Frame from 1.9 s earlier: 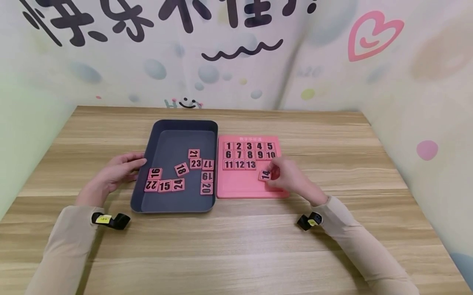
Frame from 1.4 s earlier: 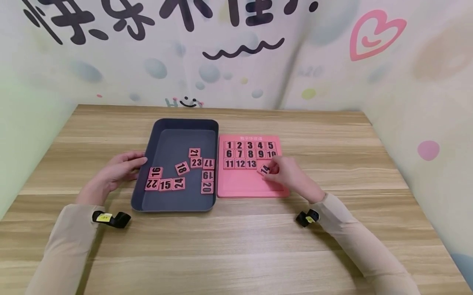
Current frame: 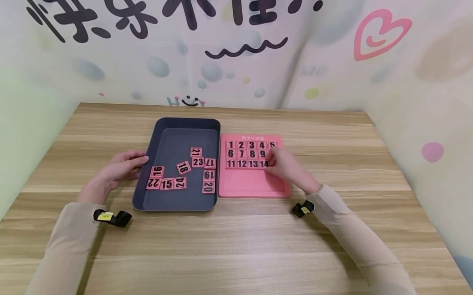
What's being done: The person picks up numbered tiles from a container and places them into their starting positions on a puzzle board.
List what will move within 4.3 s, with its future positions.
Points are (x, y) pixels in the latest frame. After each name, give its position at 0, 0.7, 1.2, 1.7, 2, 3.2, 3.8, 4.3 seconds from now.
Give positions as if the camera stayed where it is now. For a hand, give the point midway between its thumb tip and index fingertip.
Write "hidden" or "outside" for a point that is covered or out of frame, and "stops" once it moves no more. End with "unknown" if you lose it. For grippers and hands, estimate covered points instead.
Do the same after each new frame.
pink tile number 15: (167, 184) (167, 184) (167, 184) (167, 184) (167, 184) (167, 185) (166, 184) (175, 175)
right hand: (265, 166) (260, 157) (230, 149) (200, 151) (188, 154) (163, 183) (166, 183) (173, 175)

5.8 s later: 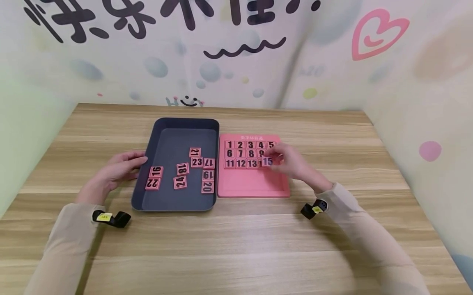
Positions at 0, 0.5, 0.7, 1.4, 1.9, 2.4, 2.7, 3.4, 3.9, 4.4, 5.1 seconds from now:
pink tile number 16: (156, 171) (156, 171) (156, 171) (156, 171) (156, 171) (156, 171) (156, 171) (155, 172) (157, 167) (169, 155) (223, 158)
right hand: (267, 162) (274, 165) (274, 166) (270, 163) (232, 150) (185, 148) (163, 155) (156, 170) (157, 169) (170, 156) (223, 162)

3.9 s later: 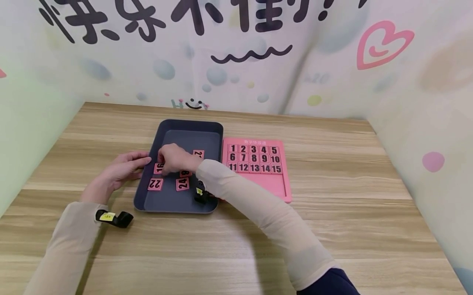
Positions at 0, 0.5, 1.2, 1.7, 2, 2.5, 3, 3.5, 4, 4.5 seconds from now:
pink tile number 16: (160, 168) (173, 156) (226, 161) (238, 179) (240, 183) (234, 184) (232, 176) stops
right hand: (161, 169) (174, 157) (226, 165) (236, 182) (238, 186) (237, 189) (236, 185) (231, 175) (212, 163) (202, 161)

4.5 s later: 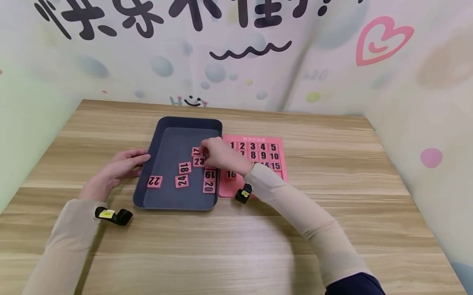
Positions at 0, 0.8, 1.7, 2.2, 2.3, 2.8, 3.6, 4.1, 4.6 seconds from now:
pink tile number 17: (210, 163) (207, 152) (207, 148) (237, 159) (242, 164) (248, 178) (250, 178) (245, 177) (244, 174)
right hand: (201, 159) (201, 153) (205, 148) (235, 161) (239, 167) (243, 179) (250, 182) stops

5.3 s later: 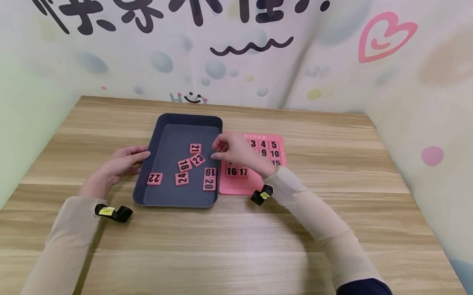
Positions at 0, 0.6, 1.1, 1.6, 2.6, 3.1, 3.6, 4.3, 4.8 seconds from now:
pink tile number 18: (185, 165) (184, 165) (185, 165) (188, 158) (253, 176) (258, 180) (258, 180) (255, 172) (255, 172)
right hand: (212, 154) (183, 162) (183, 164) (188, 157) (253, 176) (257, 182) (258, 182) (257, 176) (256, 176)

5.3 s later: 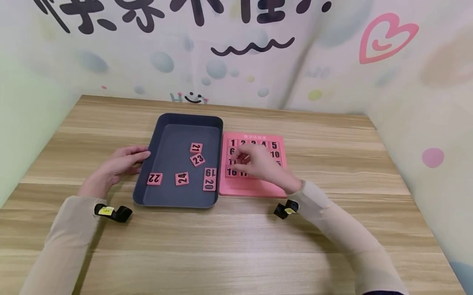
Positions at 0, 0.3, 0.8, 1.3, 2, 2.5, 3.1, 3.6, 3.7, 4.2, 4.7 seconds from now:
pink tile number 19: (211, 172) (211, 172) (209, 174) (208, 174) (197, 169) (197, 167) (217, 160) (246, 168) (251, 171) (268, 180) (270, 180)
right hand: (232, 165) (207, 166) (203, 172) (204, 174) (196, 171) (198, 168) (217, 162) (247, 169) (253, 172) (269, 183) (270, 182)

